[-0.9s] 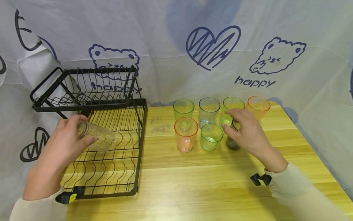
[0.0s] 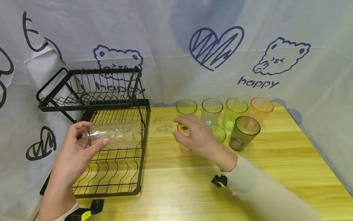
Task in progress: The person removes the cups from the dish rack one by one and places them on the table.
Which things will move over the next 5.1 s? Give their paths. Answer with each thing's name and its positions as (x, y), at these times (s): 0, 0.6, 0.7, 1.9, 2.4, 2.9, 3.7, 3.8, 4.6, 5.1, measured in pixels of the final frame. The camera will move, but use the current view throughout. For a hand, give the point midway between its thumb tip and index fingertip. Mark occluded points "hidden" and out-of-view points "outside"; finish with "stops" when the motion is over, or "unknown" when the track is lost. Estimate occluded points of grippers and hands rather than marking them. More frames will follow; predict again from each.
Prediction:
tall clear glass: (112, 135) (132, 136) (136, 136) (177, 145) (188, 146) (194, 145) (201, 143) (206, 141) (248, 143) (271, 147)
left hand: (103, 130) (121, 135) (124, 136) (164, 146) (177, 150) (181, 151) (179, 150) (175, 149) (142, 155) (143, 158)
right hand: (173, 126) (165, 126) (162, 126) (191, 133) (200, 135) (205, 135) (213, 130) (218, 129) (253, 132) (269, 132)

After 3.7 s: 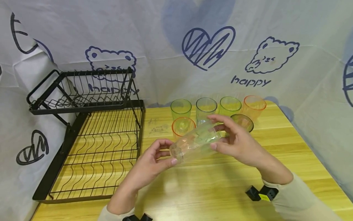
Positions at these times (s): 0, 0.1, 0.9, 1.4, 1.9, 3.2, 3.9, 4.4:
tall clear glass: (195, 142) (200, 140) (240, 141) (264, 144) (264, 135) (262, 131) (263, 130) hidden
left hand: (173, 150) (169, 149) (137, 156) (138, 159) stops
right hand: (206, 129) (211, 128) (245, 130) (261, 129) (260, 123) (260, 119) (261, 119) unknown

